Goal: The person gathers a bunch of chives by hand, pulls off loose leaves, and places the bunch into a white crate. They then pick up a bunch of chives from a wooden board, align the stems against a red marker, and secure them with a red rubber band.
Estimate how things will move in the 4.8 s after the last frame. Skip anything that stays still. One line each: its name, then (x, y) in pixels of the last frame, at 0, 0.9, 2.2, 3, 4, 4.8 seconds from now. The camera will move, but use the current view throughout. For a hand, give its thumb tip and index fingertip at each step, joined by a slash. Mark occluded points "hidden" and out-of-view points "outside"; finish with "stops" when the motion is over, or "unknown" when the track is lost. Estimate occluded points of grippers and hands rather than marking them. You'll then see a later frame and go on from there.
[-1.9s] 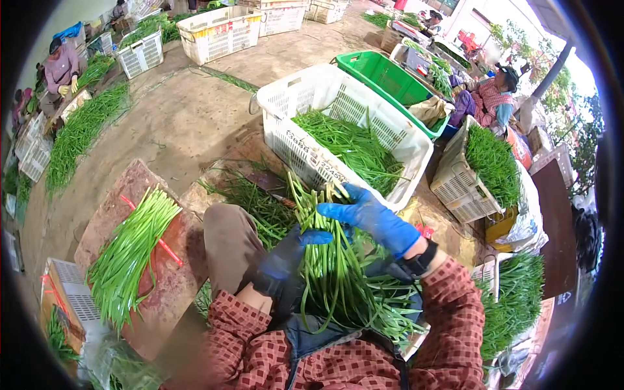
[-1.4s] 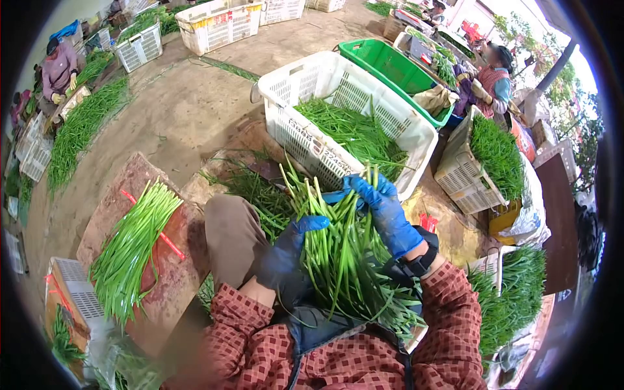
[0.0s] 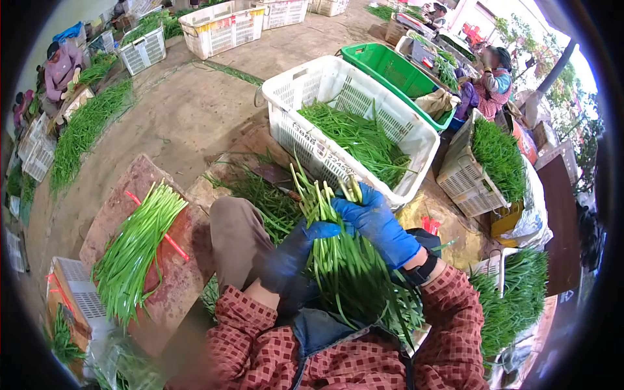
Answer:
large bunch of green chives: (346, 258) (355, 252) (353, 264) (368, 266) (366, 273) (358, 276)
small handful of chives: (363, 219) (390, 167) (396, 278) (409, 185) (417, 223) (496, 203)
left hand: (334, 230)/(343, 217) (344, 223)/(344, 209) (341, 231)/(358, 191) (376, 229)/(380, 197) (380, 233)/(386, 208) (366, 235)/(373, 209)
right hand: (331, 203)/(330, 189) (335, 126)/(329, 114) (356, 266)/(334, 246) (339, 172)/(342, 164) (368, 192)/(360, 182) (475, 164)/(468, 170)

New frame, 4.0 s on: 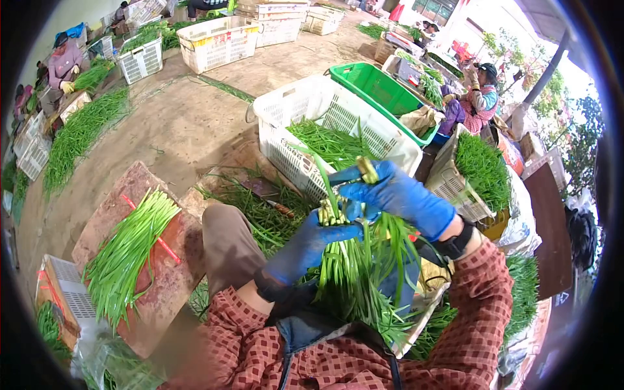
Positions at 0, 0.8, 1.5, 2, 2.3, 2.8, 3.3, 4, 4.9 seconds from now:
large bunch of green chives: (346, 268) (338, 271) (346, 276) (357, 278) (346, 269) (351, 272) (358, 273) (338, 248) (294, 172)
small handful of chives: (390, 219) (466, 201) (410, 187) (379, 206) (415, 230) hidden hidden (402, 246) (396, 132)
left hand: (357, 230)/(362, 210) (345, 233)/(352, 211) (363, 239)/(369, 223) (373, 235)/(373, 217) (352, 224)/(356, 212) (307, 197)/(330, 186) (361, 255)/(358, 217) (332, 214)/(332, 196) (274, 149)/(267, 134)
right hand: (344, 192)/(338, 186) (445, 168)/(438, 174) (352, 149)/(351, 146) (334, 201)/(323, 187) (369, 202)/(364, 201) (325, 244)/(322, 216) (338, 230)/(336, 209) (377, 202)/(368, 195) (378, 103)/(376, 104)

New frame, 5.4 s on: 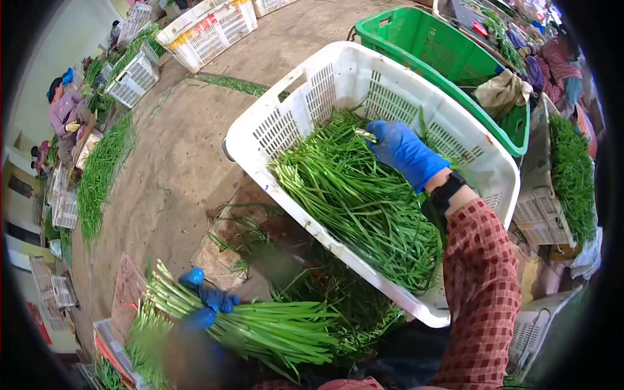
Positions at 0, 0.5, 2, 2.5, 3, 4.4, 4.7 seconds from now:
large bunch of green chives: (249, 322) (242, 299) (244, 313) (243, 315) (243, 314) (245, 305) (231, 304)
left hand: (209, 315)/(195, 266) (202, 289)/(198, 270) (223, 314)/(217, 294) (227, 320)/(219, 299) (235, 325)/(226, 302) (231, 314)/(214, 280) (233, 304)/(218, 271)
right hand: (372, 143)/(370, 137) (298, 150)/(314, 137) (297, 189)/(305, 187) (316, 168)/(313, 166) (334, 171)/(324, 158) (300, 204)/(297, 201) (307, 194)/(303, 184)

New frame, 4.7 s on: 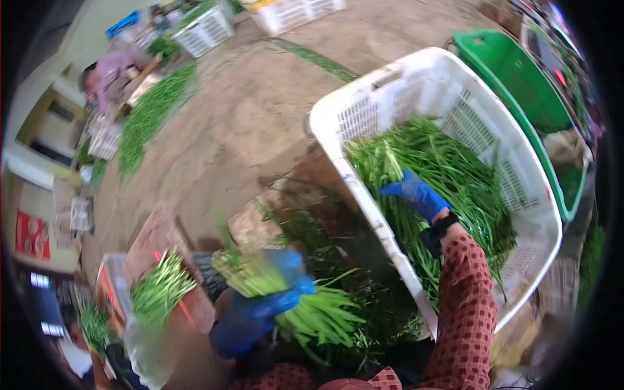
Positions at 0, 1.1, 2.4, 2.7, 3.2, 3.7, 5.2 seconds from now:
large bunch of green chives: (293, 297) outside outside outside outside hidden (234, 370)
left hand: (296, 298)/(287, 260) outside unknown
right hand: (381, 196)/(378, 183) outside outside outside outside unknown

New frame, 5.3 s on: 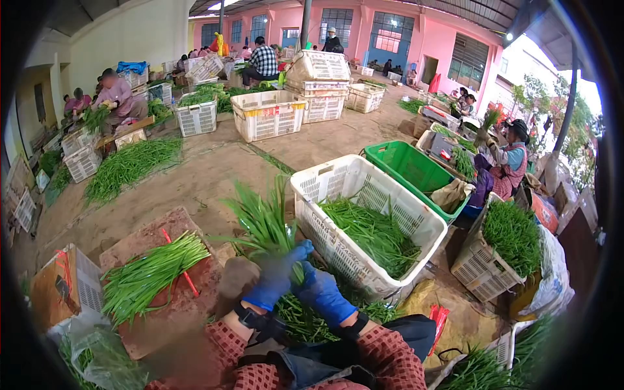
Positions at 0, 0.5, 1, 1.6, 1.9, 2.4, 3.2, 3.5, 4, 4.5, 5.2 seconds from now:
large bunch of green chives: (275, 239) (265, 253) (277, 249) (284, 257) (269, 252) (279, 255) (267, 255) (265, 252) (271, 255) (267, 268) (266, 276)
left hand: (302, 246)/(306, 244) (217, 209)/(230, 205) (232, 217)/(242, 214) (238, 222)/(245, 228) (219, 223)/(227, 227) (227, 224)/(236, 226) (223, 218)/(234, 224) (214, 214)/(226, 221) (223, 219)/(235, 226) (211, 223)/(221, 239) (220, 227)/(228, 246)
right hand: (291, 283)/(297, 266) (356, 266)/(343, 265) (346, 273)/(339, 267) (338, 283)/(336, 267) (379, 267)/(373, 268) (328, 279)/(325, 271) (310, 300)/(314, 298) (357, 290)/(366, 296) (311, 275)/(305, 273) (354, 273)/(353, 262) (342, 281)/(333, 271)

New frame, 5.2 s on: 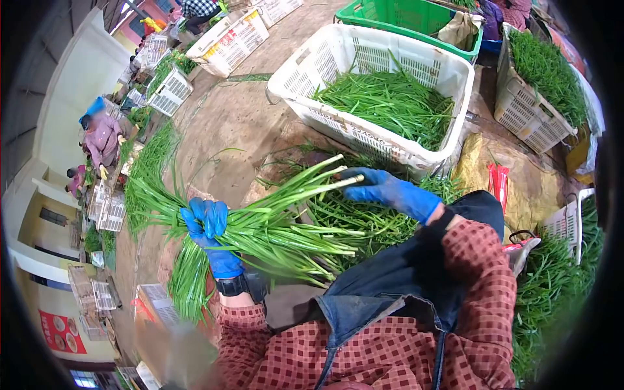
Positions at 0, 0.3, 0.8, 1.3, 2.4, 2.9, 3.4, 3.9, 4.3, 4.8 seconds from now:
large bunch of green chives: (258, 226) (257, 232) (249, 236) (251, 238) (246, 229) (241, 218) (241, 220) (235, 224) (241, 221) (239, 216)
left hand: (180, 208)/(199, 221) (180, 210)/(196, 223) (177, 224)/(186, 231) (188, 223)/(198, 226) (189, 226)/(196, 232) (181, 220)/(190, 230) (175, 215)/(189, 226) (165, 219)/(180, 225) (169, 218)/(183, 222) (171, 215)/(187, 221)
right hand: (353, 191)/(341, 178) (337, 194)/(332, 198) (364, 183)/(362, 191) (338, 201)/(330, 196) (347, 199)/(348, 185) (346, 174)/(339, 179) (327, 183)/(320, 185) (310, 216)/(321, 215) (348, 168)/(341, 180) (291, 220)/(287, 216)

